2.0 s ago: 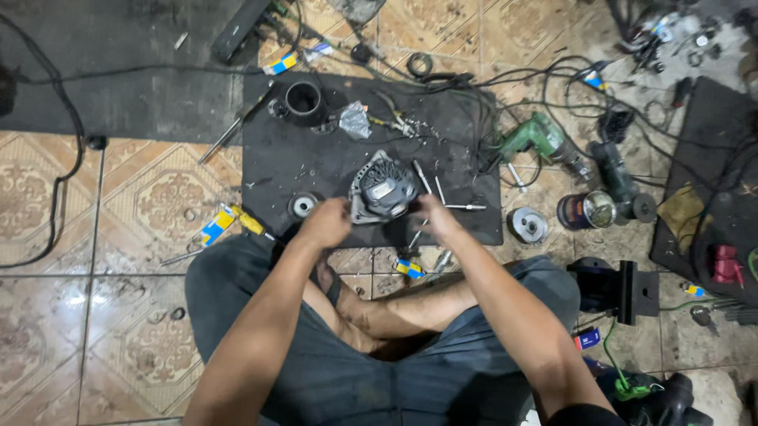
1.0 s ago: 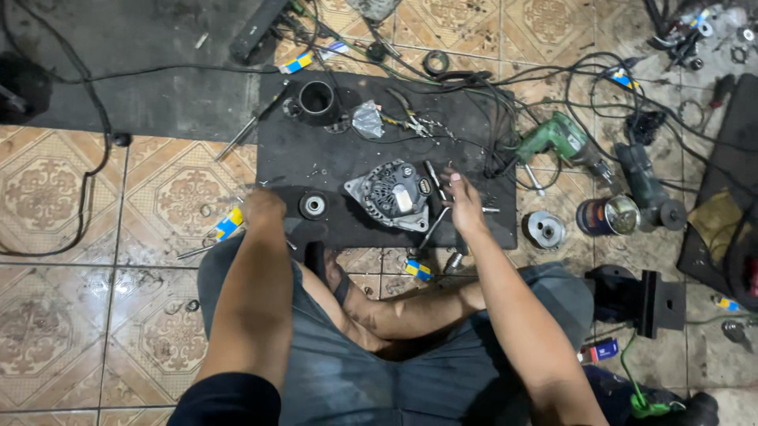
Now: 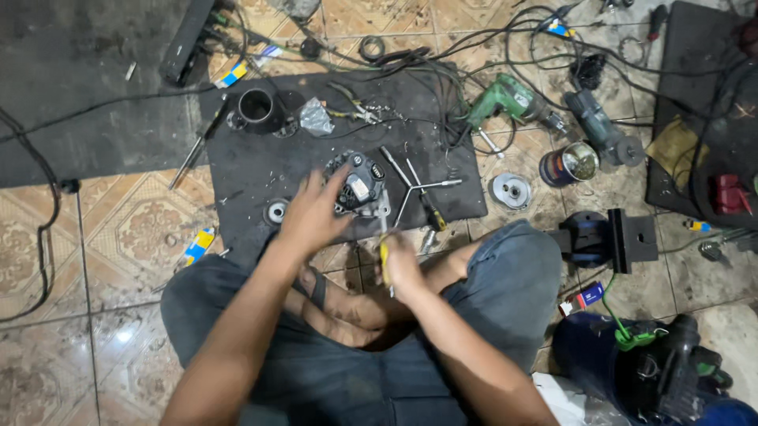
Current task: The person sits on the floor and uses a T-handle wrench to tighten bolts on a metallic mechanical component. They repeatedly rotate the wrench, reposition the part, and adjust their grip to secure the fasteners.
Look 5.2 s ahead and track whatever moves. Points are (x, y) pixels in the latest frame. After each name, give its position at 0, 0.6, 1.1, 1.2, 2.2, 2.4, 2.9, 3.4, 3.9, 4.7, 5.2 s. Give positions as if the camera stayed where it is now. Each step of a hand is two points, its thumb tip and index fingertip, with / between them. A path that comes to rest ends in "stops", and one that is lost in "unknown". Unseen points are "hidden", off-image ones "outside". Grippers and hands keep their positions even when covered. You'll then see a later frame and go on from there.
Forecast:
black plastic alternator cover: (354, 181) (356, 184) (355, 184) (355, 184) (352, 184) (353, 184) (357, 187) (356, 188) (356, 185) (360, 177) (246, 149)
yellow-handled screwdriver: (385, 251) (384, 225) (379, 222) (379, 222) (385, 221) (392, 212) (388, 208) (388, 215) (400, 210) (390, 194) (419, 184)
left hand: (351, 217)/(347, 166) (355, 211)/(381, 164) (356, 213)/(377, 164) (356, 214)/(377, 165) (355, 212)/(369, 162) (354, 212)/(369, 163) (361, 212)/(373, 170) (357, 214)/(375, 174) (352, 214)/(375, 173) (359, 205)/(379, 160) (261, 174)/(241, 125)
right hand: (387, 235)/(377, 239) (373, 237)/(373, 218) (379, 234)/(371, 213) (378, 234)/(371, 213) (376, 237)/(373, 217) (386, 226)/(382, 207) (385, 232)/(380, 210) (382, 231)/(378, 213) (389, 209)/(387, 202) (383, 186)/(387, 197) (415, 195)/(424, 183)

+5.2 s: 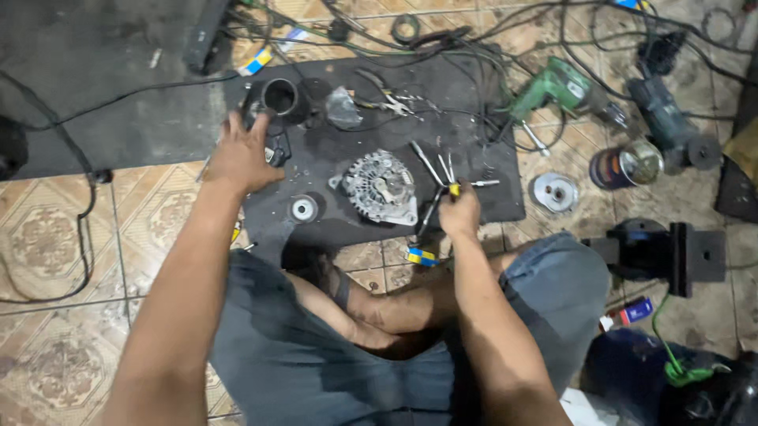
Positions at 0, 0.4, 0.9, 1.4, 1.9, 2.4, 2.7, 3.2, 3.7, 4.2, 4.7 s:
yellow-handled screwdriver: (452, 186) (440, 170) (437, 159) (440, 144) stops
black and yellow screwdriver: (444, 169) (444, 169) (444, 169) (444, 169) (433, 203) (335, 173) (270, 167) (244, 176) (254, 170) (266, 126) (279, 80)
left hand: (285, 174)/(265, 122) (292, 182)/(279, 141) (303, 174)/(297, 189) (369, 230)/(368, 237) (359, 219)/(352, 222) (393, 202)/(381, 170) (396, 205)/(385, 169) (401, 203)/(388, 169) (405, 205)/(383, 163) (414, 215)/(371, 160) (413, 211)/(370, 157)
right hand: (447, 194)/(458, 181) (447, 191)/(450, 173) (443, 163)/(449, 154) (485, 180)/(488, 176) (461, 213)/(469, 206) (473, 164)/(481, 157) (409, 162)/(425, 153) (402, 165)/(420, 154) (400, 160)/(427, 145) (391, 134)/(402, 161) (395, 109)/(397, 146)

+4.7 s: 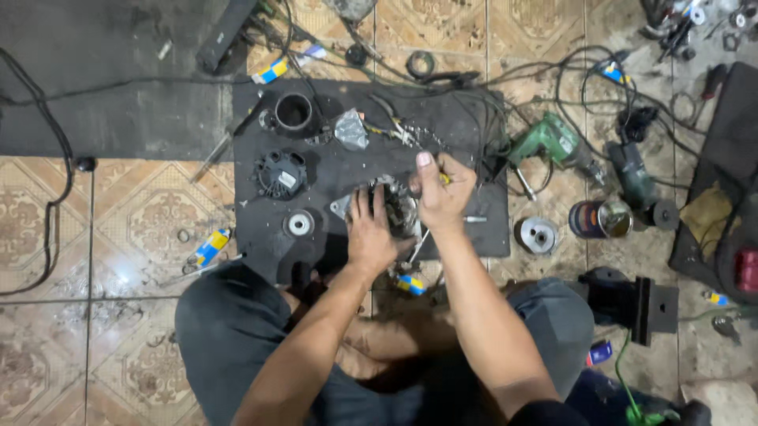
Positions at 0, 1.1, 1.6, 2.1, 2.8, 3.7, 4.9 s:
black and yellow screwdriver: (442, 179) (424, 189) (419, 190) (422, 188) (419, 200) (494, 209) (417, 250)
left hand: (415, 243)/(379, 186) (406, 230)/(385, 189) (398, 215)/(389, 197) (401, 206)/(390, 202) (400, 203)/(392, 203) (356, 185)/(351, 182) (370, 254)/(346, 220)
right hand: (423, 151)/(419, 185) (416, 219)/(425, 167) (423, 218)/(415, 172) (422, 192)/(435, 179) (419, 218)/(420, 170) (504, 202)/(500, 210) (412, 246)/(420, 229)

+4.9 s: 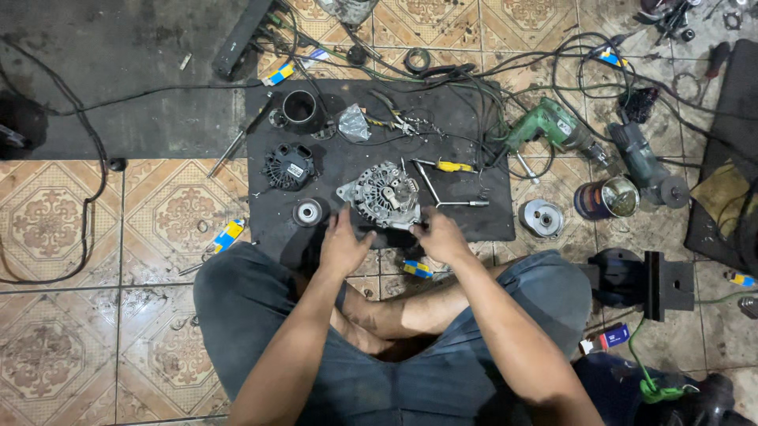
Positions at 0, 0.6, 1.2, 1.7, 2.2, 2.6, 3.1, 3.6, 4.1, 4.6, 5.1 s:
Y-shaped socket wrench: (438, 204) (438, 204) (437, 204) (447, 202) (474, 189) (459, 176) (447, 173) (448, 173) (444, 178) (441, 203) (428, 193)
left hand: (372, 235)/(350, 205) (376, 230)/(350, 211) (382, 231)/(347, 192) (383, 232)/(384, 163) (402, 227)/(352, 184) (397, 233)/(345, 186) (396, 236)/(342, 196) (392, 239)/(348, 199) (377, 236)/(346, 186) (376, 235)/(346, 189) (440, 202)/(432, 179)
right hand: (413, 228)/(421, 213) (422, 217)/(425, 202) (452, 199)/(451, 196) (445, 209)/(452, 197) (465, 192)/(473, 164) (434, 175)/(440, 159) (434, 178)/(439, 153) (407, 170)/(433, 172) (410, 178)/(421, 185) (444, 183)/(437, 169) (409, 165)/(427, 149)

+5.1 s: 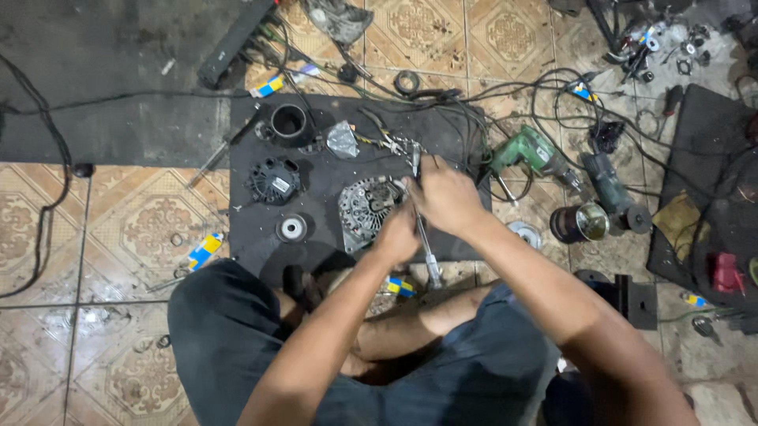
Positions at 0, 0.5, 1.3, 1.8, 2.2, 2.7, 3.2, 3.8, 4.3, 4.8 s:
Y-shaped socket wrench: (419, 213) (436, 232) (427, 212) (412, 219) (430, 200) (431, 213) (438, 208) (410, 190) (420, 192) (406, 205)
left hand: (429, 222)/(422, 199) (440, 219)/(435, 214) (427, 221)/(420, 232) (424, 214)/(427, 214) (429, 220)/(432, 223) (434, 215)/(428, 228) (423, 212)/(421, 208) (431, 177)/(432, 181) (423, 205)/(424, 217) (445, 199)/(431, 218)
right hand: (404, 185)/(421, 171) (416, 226)/(432, 225) (413, 260)/(430, 257) (394, 241)/(408, 237) (425, 223)/(443, 229) (428, 210)/(445, 205) (411, 252)/(418, 249) (472, 157)/(469, 156) (426, 182)/(429, 178) (395, 201)/(406, 195)

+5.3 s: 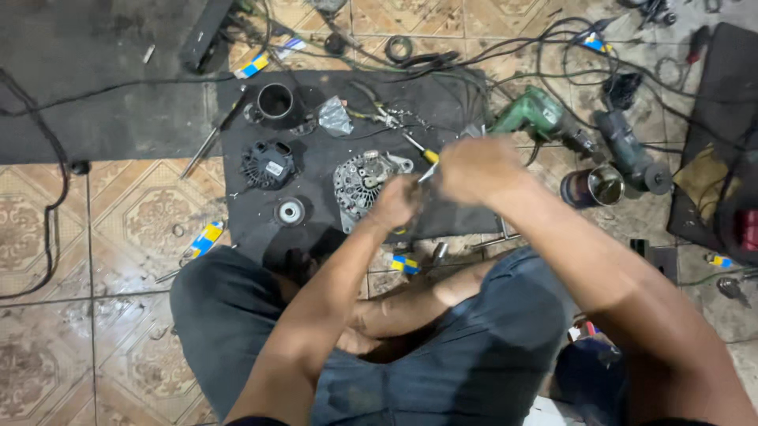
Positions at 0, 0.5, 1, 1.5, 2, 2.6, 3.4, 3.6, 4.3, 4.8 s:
Y-shaped socket wrench: (424, 178) (409, 187) (412, 181) (397, 165) (407, 177) (425, 175) (419, 184) (410, 195) (414, 183) (429, 188)
left hand: (429, 202)/(431, 186) (421, 195)/(417, 203) (435, 190)/(415, 205) (413, 154)/(401, 189) (424, 170)/(407, 199) (423, 186)/(424, 197) (428, 205)/(427, 214) (432, 201)/(429, 210) (429, 191)/(427, 185) (426, 204)/(421, 201)
right hand: (446, 184)/(466, 191) (416, 221)/(436, 222) (395, 235)/(409, 236) (458, 120)/(454, 118) (428, 152)/(444, 161) (437, 169)/(455, 174) (400, 198)/(420, 187) (395, 198)/(400, 188) (404, 217)/(425, 206) (406, 218)/(420, 189)

